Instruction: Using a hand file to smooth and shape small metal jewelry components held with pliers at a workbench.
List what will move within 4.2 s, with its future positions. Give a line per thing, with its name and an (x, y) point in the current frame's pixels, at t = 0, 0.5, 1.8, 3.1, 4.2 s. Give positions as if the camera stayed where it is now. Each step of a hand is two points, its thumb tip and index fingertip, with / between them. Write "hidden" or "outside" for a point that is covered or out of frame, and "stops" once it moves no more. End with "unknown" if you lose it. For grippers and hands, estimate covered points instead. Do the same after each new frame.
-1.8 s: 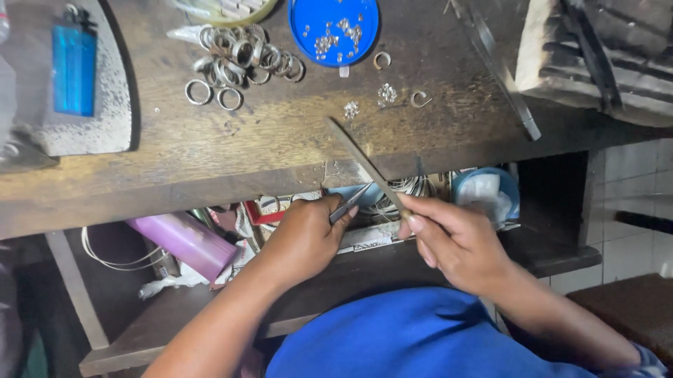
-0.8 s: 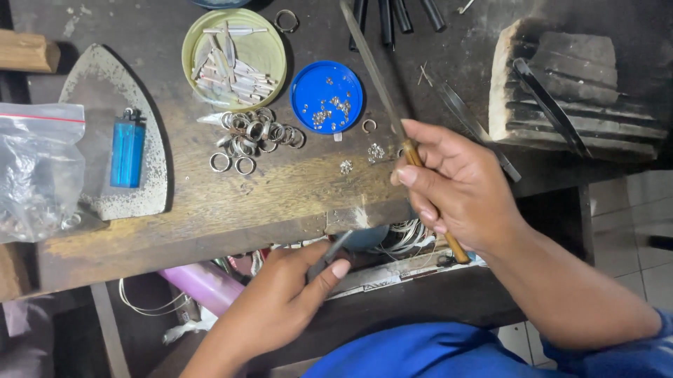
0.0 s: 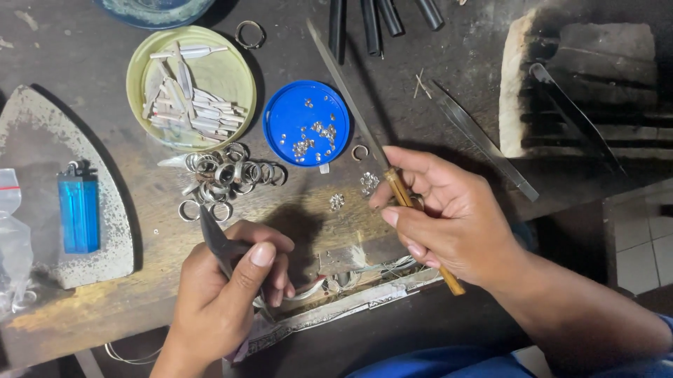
metal hand file with wooden handle: (383, 163) (383, 160) (353, 160) (359, 157) (424, 172)
needle-nose pliers: (223, 250) (223, 251) (220, 246) (215, 241) (338, 313)
left hand: (269, 247)/(289, 252) (270, 248)/(288, 255) (257, 247)/(274, 264) (259, 243)/(282, 254) (367, 319)/(365, 310)
right hand: (390, 215)/(382, 150) (390, 213)/(380, 148) (351, 212)/(359, 156) (371, 201)/(370, 165) (401, 236)/(423, 146)

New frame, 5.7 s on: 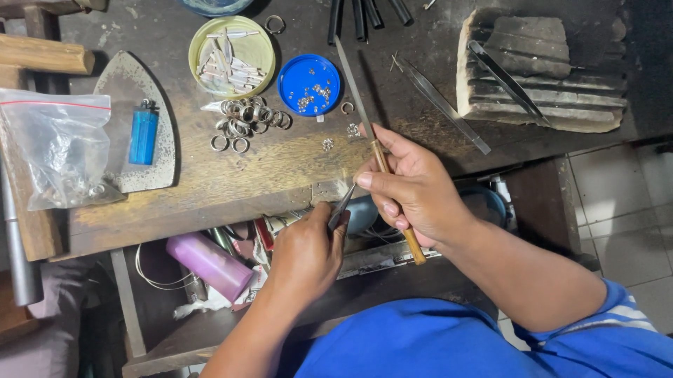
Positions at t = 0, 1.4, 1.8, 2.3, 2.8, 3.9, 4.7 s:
metal hand file with wooden handle: (376, 150) (365, 128) (425, 173) (416, 237) (420, 255) (374, 229) (384, 245)
needle-nose pliers: (338, 215) (331, 227) (336, 231) (334, 225) (340, 231) stops
left hand: (338, 226)/(329, 227) (346, 231)/(338, 248) (352, 229)/(330, 251) (347, 228)/(342, 244) (356, 228)/(343, 254) (357, 225)/(348, 250) (356, 226)/(354, 248)
right hand: (361, 178)/(357, 130) (369, 173)/(367, 121) (438, 211)/(425, 158) (429, 248)/(410, 223) (436, 267)/(414, 243) (387, 244)/(372, 220) (398, 260)/(381, 233)

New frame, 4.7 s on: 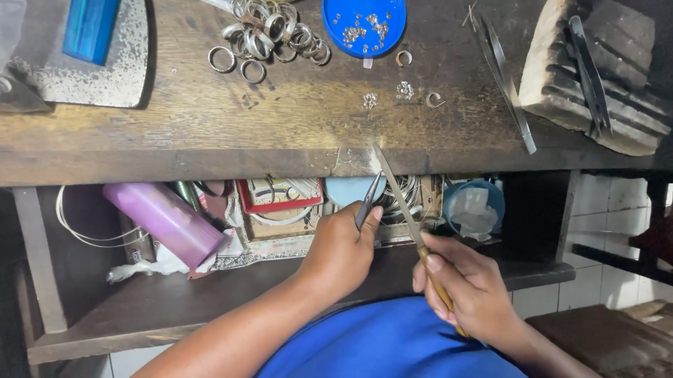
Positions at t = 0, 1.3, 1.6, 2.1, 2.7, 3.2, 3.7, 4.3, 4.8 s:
metal hand file with wooden handle: (419, 242) (425, 193) (427, 188) (420, 189) (428, 182) (418, 228) (409, 216) (399, 190) (410, 173)
needle-nose pliers: (363, 212) (372, 250) (373, 252) (371, 250) (349, 209) (350, 208) (351, 209) (349, 207) (362, 237)
left hand: (378, 210)/(369, 234) (394, 261)/(371, 257) (394, 260)/(374, 257) (393, 258)/(371, 255) (365, 211)/(346, 232) (365, 208)/(345, 228) (364, 206)/(351, 229) (362, 204)/(351, 231) (387, 234)/(362, 253)
right hand: (432, 260)/(420, 227) (423, 244)/(452, 205) (421, 244)/(441, 202) (420, 242)/(443, 198) (435, 225)/(438, 182) (432, 246)/(415, 214) (425, 234)/(410, 206) (420, 207)/(402, 183) (414, 227)/(424, 176)

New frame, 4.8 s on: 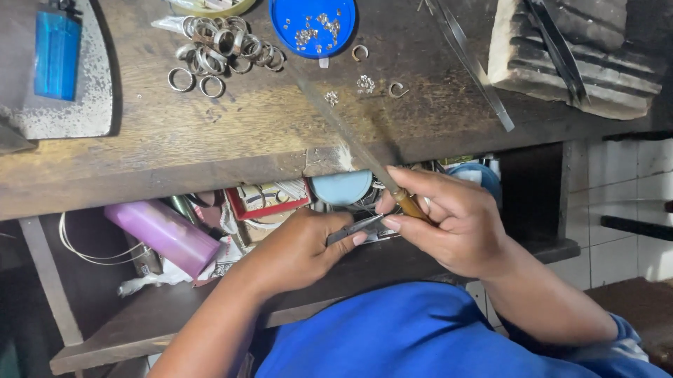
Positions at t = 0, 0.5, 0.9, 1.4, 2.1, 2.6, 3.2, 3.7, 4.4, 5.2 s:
metal hand file with wooden handle: (375, 167) (377, 167) (377, 165) (378, 162) (420, 216) (411, 213) (409, 208) (406, 204) (389, 189) (399, 196)
needle-nose pliers: (340, 234) (341, 237) (340, 235) (339, 232) (323, 202) stops
left hand: (363, 229)/(341, 250) (366, 235)/(346, 249) (365, 231)/(347, 248) (363, 223)/(343, 244) (338, 201)/(328, 216) (333, 197)/(323, 220) (332, 198)/(322, 225) (336, 197)/(321, 223) (322, 203)/(317, 217) (320, 203)/(319, 214)
right hand: (387, 219)/(387, 169) (387, 222)/(390, 170) (387, 221)/(388, 167) (388, 212)/(391, 158) (444, 232)/(423, 205) (434, 225)/(410, 209) (432, 220)/(405, 201) (429, 221)/(408, 196) (414, 210)/(387, 193) (424, 208)/(398, 193)

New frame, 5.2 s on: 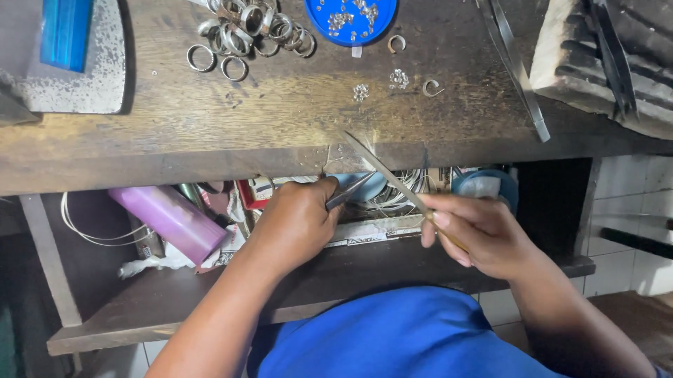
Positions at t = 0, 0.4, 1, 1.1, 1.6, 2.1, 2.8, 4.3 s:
metal hand file with wooden handle: (416, 203) (398, 189) (408, 199) (422, 215) (402, 146) (375, 171) (374, 166) (416, 223)
needle-nose pliers: (336, 200) (338, 201) (333, 201) (334, 204) (336, 221) (347, 232) (346, 233) (337, 205)
left hand: (331, 202)/(329, 214) (333, 201)/(329, 217) (339, 196)/(328, 215) (339, 197)/(328, 217) (361, 223)/(334, 235) (376, 238)/(349, 244) (375, 239)/(348, 240) (349, 201)/(334, 228)
right hand: (442, 218)/(415, 200) (428, 211)/(405, 192) (436, 221)/(413, 201) (446, 234)/(422, 208) (417, 205)/(418, 147) (400, 225)/(409, 174) (396, 225)/(407, 170) (436, 242)/(417, 218)

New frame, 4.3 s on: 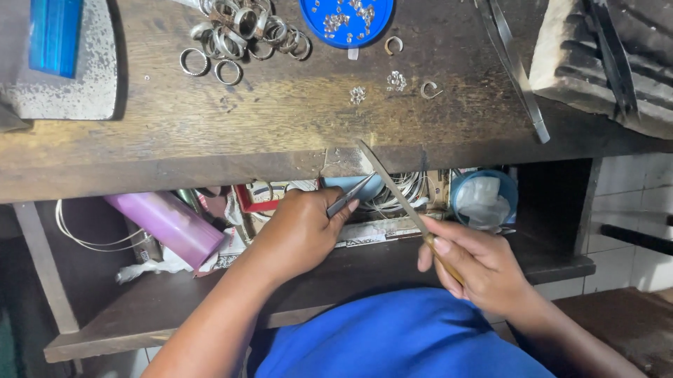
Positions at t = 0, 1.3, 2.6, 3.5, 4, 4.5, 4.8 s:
metal hand file with wooden handle: (419, 223) (405, 193) (396, 160) (383, 169) (416, 165) (410, 216) (417, 225)
needle-nose pliers: (338, 205) (338, 203) (342, 231) (345, 238) (332, 206) stops
left hand: (350, 200)/(335, 227) (349, 199)/(334, 231) (365, 228)/(339, 248) (372, 238)/(345, 254) (353, 208)/(330, 230) (346, 200)/(332, 221) (342, 202)/(332, 225)
right hand: (438, 242)/(419, 218) (432, 217)/(408, 194) (410, 217)/(414, 162) (398, 228)/(399, 176) (426, 218)/(426, 167) (432, 234)/(412, 212) (435, 244)/(417, 221)

